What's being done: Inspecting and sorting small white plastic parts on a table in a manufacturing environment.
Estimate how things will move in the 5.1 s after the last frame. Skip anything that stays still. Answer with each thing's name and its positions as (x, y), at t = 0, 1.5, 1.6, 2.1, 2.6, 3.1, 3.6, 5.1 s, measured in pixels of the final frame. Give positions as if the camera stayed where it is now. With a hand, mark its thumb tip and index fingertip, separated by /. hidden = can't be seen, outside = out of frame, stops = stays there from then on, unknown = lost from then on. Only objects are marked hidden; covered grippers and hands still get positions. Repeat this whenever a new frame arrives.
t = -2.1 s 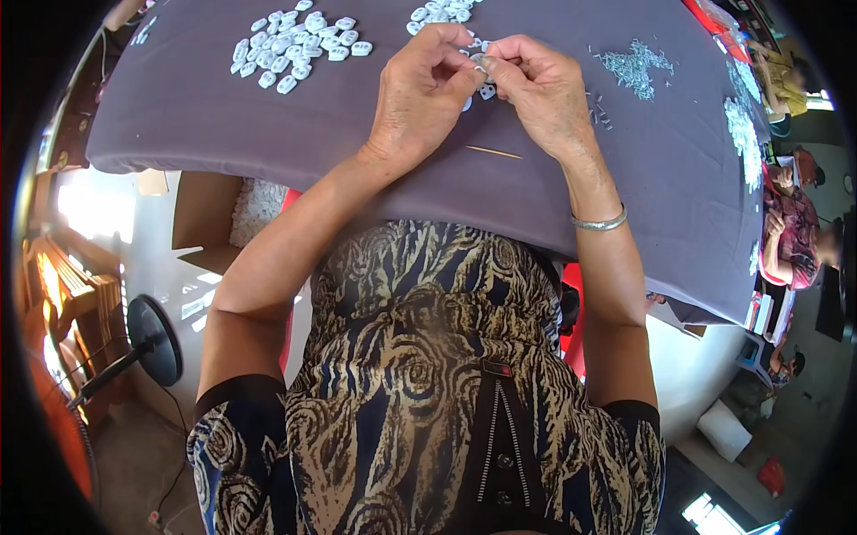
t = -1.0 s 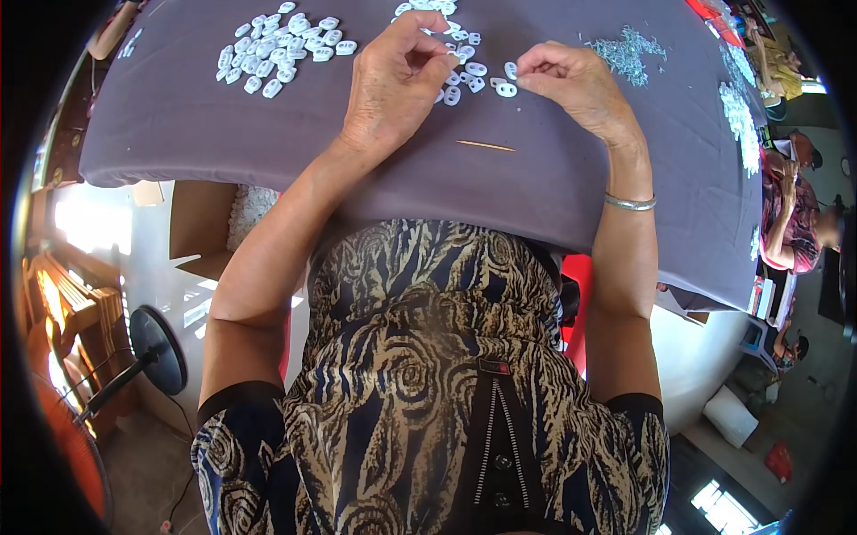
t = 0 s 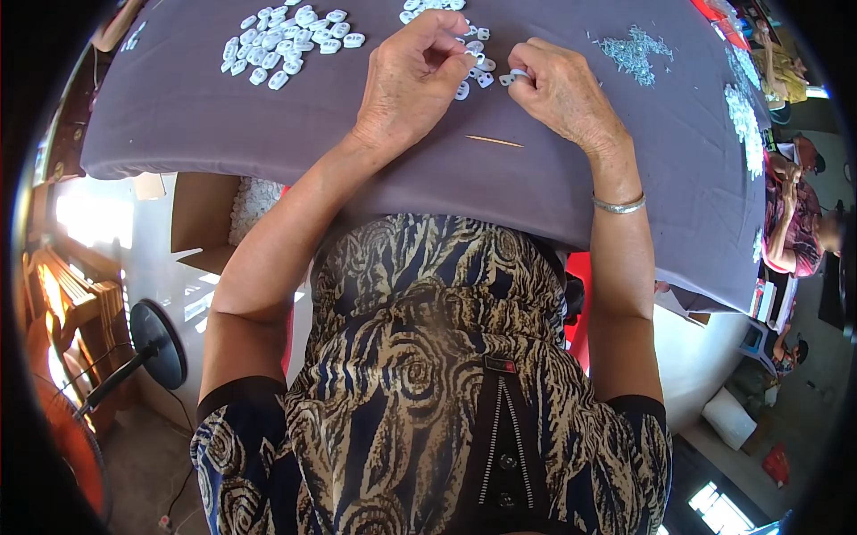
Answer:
white oval plastic shell: (518, 74) (496, 58) (496, 58) (492, 61) (489, 66) (493, 59) (490, 57) (371, 15)
small white plastic insert: (477, 58) (492, 81) (492, 80) (492, 77) (493, 76) (496, 70) (491, 69) hidden
left hand: (460, 57)/(462, 37) (483, 81)/(485, 48) unknown
right hand: (529, 77)/(525, 65) (505, 49)/(495, 45) (503, 52)/(493, 47) (500, 56)/(491, 49) (496, 60)/(488, 58) (488, 79)/(486, 52) (486, 73)/(486, 53) (544, 33)/(550, 43)

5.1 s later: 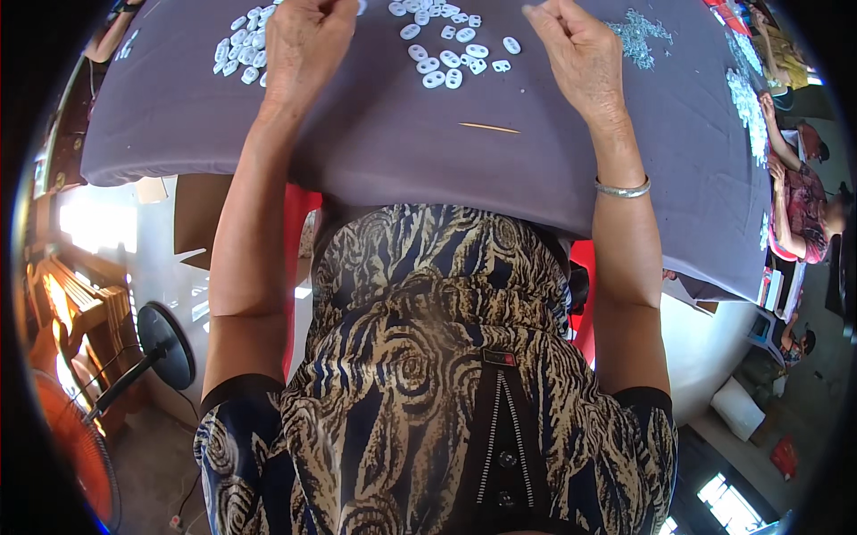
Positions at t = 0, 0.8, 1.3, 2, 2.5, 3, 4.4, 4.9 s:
white oval plastic shell: (359, 7) (343, 33) stops
small white plastic insert: hidden (473, 48) (481, 48) (474, 38) (474, 37) (467, 36) (490, 55) (492, 63)
left hand: (350, 5)/outside (464, 54)/(470, 29) (472, 41)/(475, 21) (469, 51)/(475, 24) (455, 40)/(460, 17) (449, 35)/(456, 12) (482, 54)/(482, 28) (483, 65)/(484, 34)
right hand: (537, 16)/(544, 26) (481, 53)/(479, 50) (491, 45)/(483, 41) (485, 29)/(488, 43) (482, 41)/(478, 43) (473, 42)/(472, 46) (509, 28)/(497, 28) (497, 39)/(487, 43)

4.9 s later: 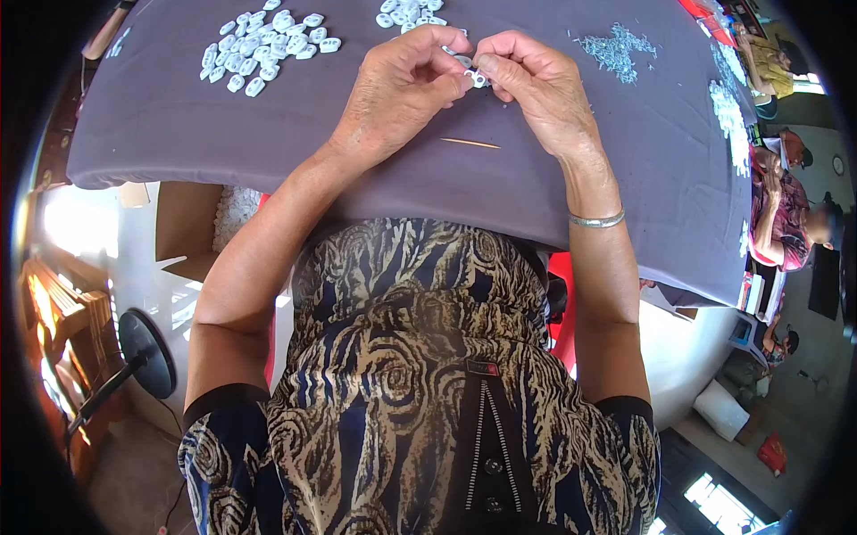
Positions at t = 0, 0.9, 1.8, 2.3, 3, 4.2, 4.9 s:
white oval plastic shell: (498, 61) (498, 61) (498, 61) (498, 61) (496, 56) (480, 59) (476, 63)
small white plastic insert: (477, 79) (475, 85) (468, 76) (441, 44) (442, 48) (471, 81) (470, 81)
left hand: (467, 81)/(470, 50) (466, 82)/(472, 54) (458, 74)/(456, 51) (427, 45)/(419, 29) (430, 51)/(427, 32) (464, 79)/(463, 55) (464, 80)/(463, 54)
right hand: (482, 55)/(473, 58) (475, 70)/(481, 73) (509, 47)/(506, 55) (510, 63)/(510, 59) (496, 60)/(497, 44) (487, 54)/(477, 49) (486, 59)/(477, 52)

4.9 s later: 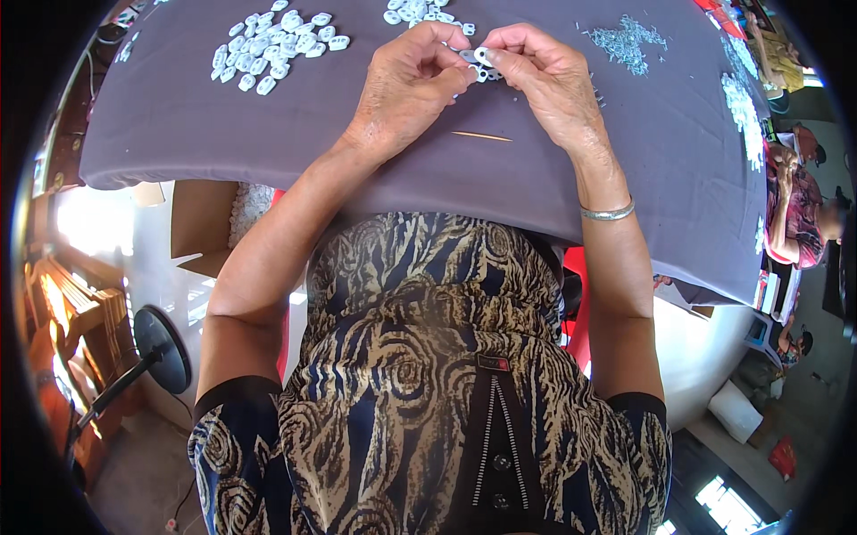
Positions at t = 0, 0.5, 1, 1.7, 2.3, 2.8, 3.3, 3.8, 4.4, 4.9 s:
white oval plastic shell: (483, 56) (478, 59) (483, 62) (476, 78) (476, 70) (418, 34) (378, 36) (339, 42) stops
small white plastic insert: (494, 75) (494, 75) (494, 75) (494, 75) (494, 75) (494, 75) (494, 74) (483, 56) (469, 57) (469, 56)
left hand: (473, 74)/(471, 48) (471, 70)/(468, 44) (473, 59)/(473, 43) (475, 69)/(477, 50) (462, 61)/(468, 42) (404, 31)/(408, 24) (388, 14)/outside (476, 77)/(476, 47) (463, 64)/(463, 34) (460, 60)/(459, 35)
right hand: (494, 52)/(485, 46) (479, 65)/(475, 54) (481, 75)/(478, 51) (460, 90)/(476, 72) (461, 83)/(481, 68) (539, 37)/(546, 40) (503, 75)/(506, 65) (483, 55)/(477, 49) (479, 58)/(473, 58) (477, 60)/(472, 58)

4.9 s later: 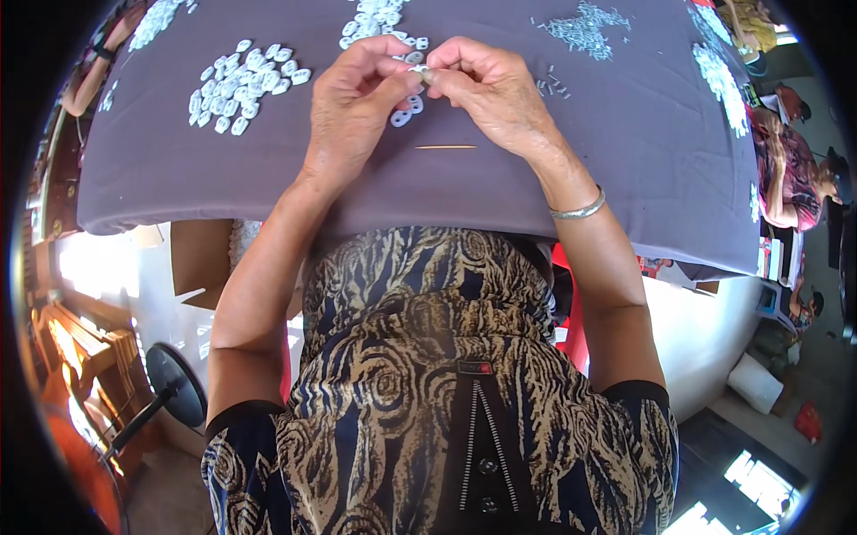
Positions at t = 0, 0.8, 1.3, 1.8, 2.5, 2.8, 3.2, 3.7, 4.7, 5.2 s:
small white plastic insert: (420, 71) (438, 89) (416, 81) (434, 86) (445, 93) (448, 97) (449, 96) (448, 97) (422, 78) (378, 48)
left hand: (414, 75)/(411, 51) (431, 93)/(428, 69) (411, 76)/(405, 53) (428, 89)/(425, 65) (439, 96)/(433, 64) (438, 97)/(435, 63) (436, 98)/(432, 66) (437, 98)/(433, 66) (416, 79)/(402, 52) (372, 53)/(358, 32)
right hand: (432, 72)/(427, 71) (522, 63)/(529, 63) (535, 43)/(539, 42) (525, 84)/(533, 80) (451, 68)/(445, 70) (445, 76)/(442, 80) (447, 73)/(445, 78) (442, 79)/(444, 86) (467, 46)/(459, 50) (445, 74)/(444, 68)

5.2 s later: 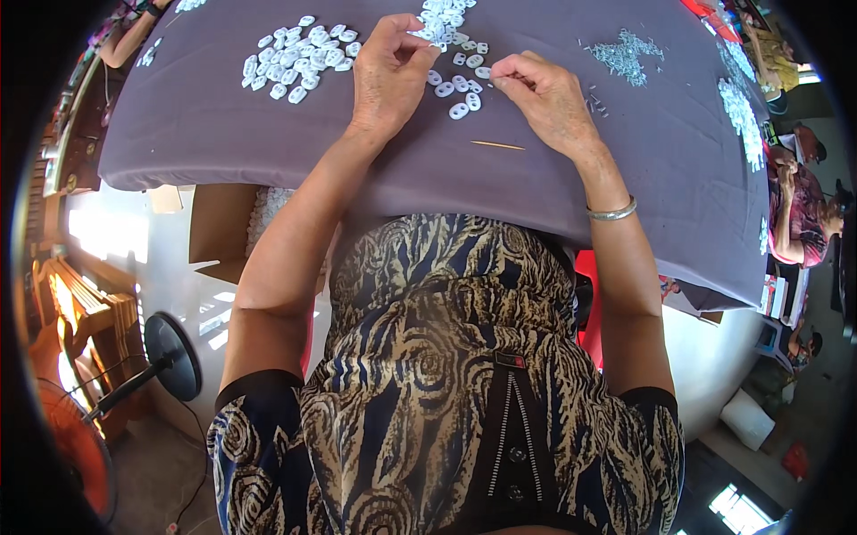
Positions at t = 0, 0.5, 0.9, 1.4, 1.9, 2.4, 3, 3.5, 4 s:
white oval plastic shell: (483, 72) (483, 72) (483, 72) (483, 72) (475, 63) (493, 55) (486, 53) (482, 56) (477, 60)
small white plastic insert: (441, 47) (446, 48) (453, 53) (459, 54) (462, 56) (471, 65) (477, 74) stops
white oval plastic shell: (474, 87) (475, 85) (499, 97) (488, 91) stops
left hand: (434, 50)/(423, 28) (440, 49)/(431, 29) (445, 55)/(436, 34) (451, 57)/(445, 35) (452, 59)/(448, 36) (461, 68)/(460, 40) (468, 77)/(468, 46) stops
right hand: (500, 80)/(498, 75) (483, 79)/(477, 72) (506, 90)/(507, 94) (498, 69)/(492, 61) (489, 67)/(483, 60) (501, 51)/(489, 51) (495, 51)/(483, 46) (493, 54)/(481, 47) (490, 60)/(480, 56)

